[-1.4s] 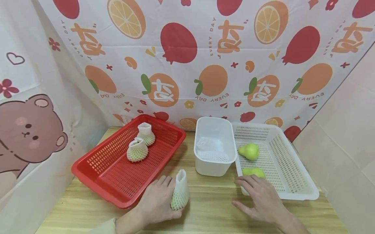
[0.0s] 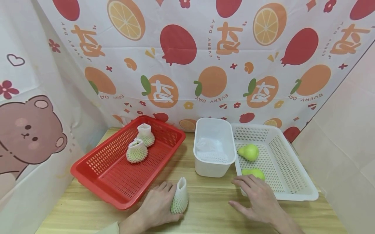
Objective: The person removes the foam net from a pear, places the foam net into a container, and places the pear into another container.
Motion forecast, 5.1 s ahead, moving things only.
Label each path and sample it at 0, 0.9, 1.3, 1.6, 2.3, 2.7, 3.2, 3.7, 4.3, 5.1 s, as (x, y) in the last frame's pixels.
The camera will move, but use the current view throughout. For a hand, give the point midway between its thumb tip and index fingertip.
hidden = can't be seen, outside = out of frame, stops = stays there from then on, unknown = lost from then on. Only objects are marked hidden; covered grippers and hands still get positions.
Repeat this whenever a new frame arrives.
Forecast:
green pear: (179, 203) (191, 196) (197, 193) (202, 190) (209, 192) (210, 192) (215, 192) (219, 191) (213, 190) (209, 192)
white foam net: (180, 196) (188, 191) (193, 190) (197, 190) (201, 192) (201, 193) (205, 194) (210, 192) (209, 191) (207, 193)
left hand: (169, 203) (181, 194) (188, 196) (193, 195) (198, 196) (198, 197) (195, 197) (194, 198) (199, 196) (198, 194)
right hand: (220, 193) (210, 193) (205, 193) (202, 192) (196, 191) (197, 191) (201, 193) (206, 192) (199, 192) (193, 193)

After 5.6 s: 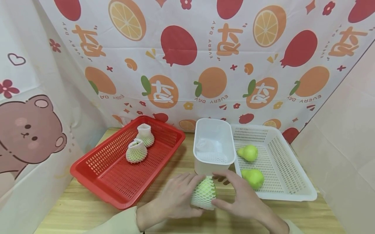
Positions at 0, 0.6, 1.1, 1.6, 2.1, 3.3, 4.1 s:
green pear: (205, 192) (206, 192) (206, 193) (207, 194) (211, 192) (233, 189) (245, 190)
white foam net: (203, 194) (204, 194) (204, 195) (204, 196) (205, 195) (203, 191) (211, 170)
left hand: (195, 195) (195, 195) (195, 196) (194, 196) (195, 195) (194, 191) (199, 171)
right hand: (201, 188) (205, 193) (203, 194) (198, 195) (203, 194) (227, 191) (240, 194)

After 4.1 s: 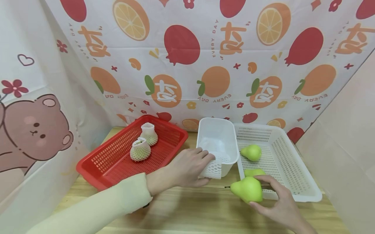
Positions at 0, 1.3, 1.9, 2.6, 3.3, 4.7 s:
green pear: (248, 189) (249, 189) (249, 188) (252, 185) (259, 178) (265, 163)
white foam net: (213, 169) (226, 148) (227, 150) (219, 153) stops
left hand: (201, 170) (218, 149) (219, 150) (215, 149) (207, 159) (189, 184)
right hand: (242, 193) (243, 192) (244, 191) (247, 189) (254, 181) (257, 166)

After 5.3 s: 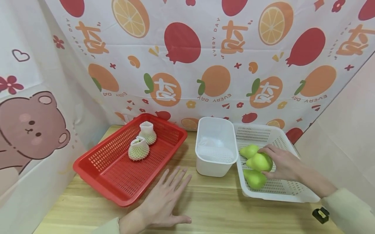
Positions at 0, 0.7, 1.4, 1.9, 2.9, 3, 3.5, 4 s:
green pear: (261, 162) (256, 161) (253, 163) stops
right hand: (251, 164) (247, 163) (244, 163) (244, 163) (245, 162) (244, 162) (238, 169) (233, 179)

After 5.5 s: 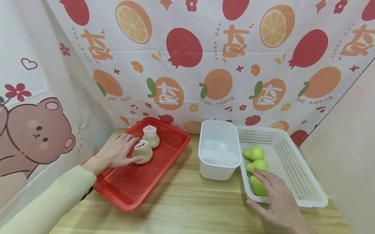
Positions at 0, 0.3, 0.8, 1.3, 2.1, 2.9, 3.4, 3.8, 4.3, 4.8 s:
green pear in white foam net: (143, 152) (143, 152) (143, 152) (146, 154) (153, 157) (155, 159) (154, 160) (152, 157) (153, 155) (158, 153)
left hand: (129, 149) (129, 149) (131, 152) (133, 154) (142, 160) (140, 160) (139, 161) (138, 158) (139, 156) (143, 154)

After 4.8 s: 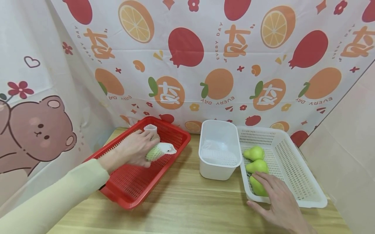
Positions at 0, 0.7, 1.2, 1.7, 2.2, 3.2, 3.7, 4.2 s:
green pear in white foam net: (158, 152) (168, 155) (173, 164) (182, 175) (189, 191) (194, 211) (195, 214) (195, 215)
left hand: (144, 153) (154, 156) (161, 165) (170, 176) (179, 192) (183, 214) (184, 216) (184, 217)
right hand: (240, 190) (240, 190) (239, 191) (238, 190) (237, 190) (232, 192) stops

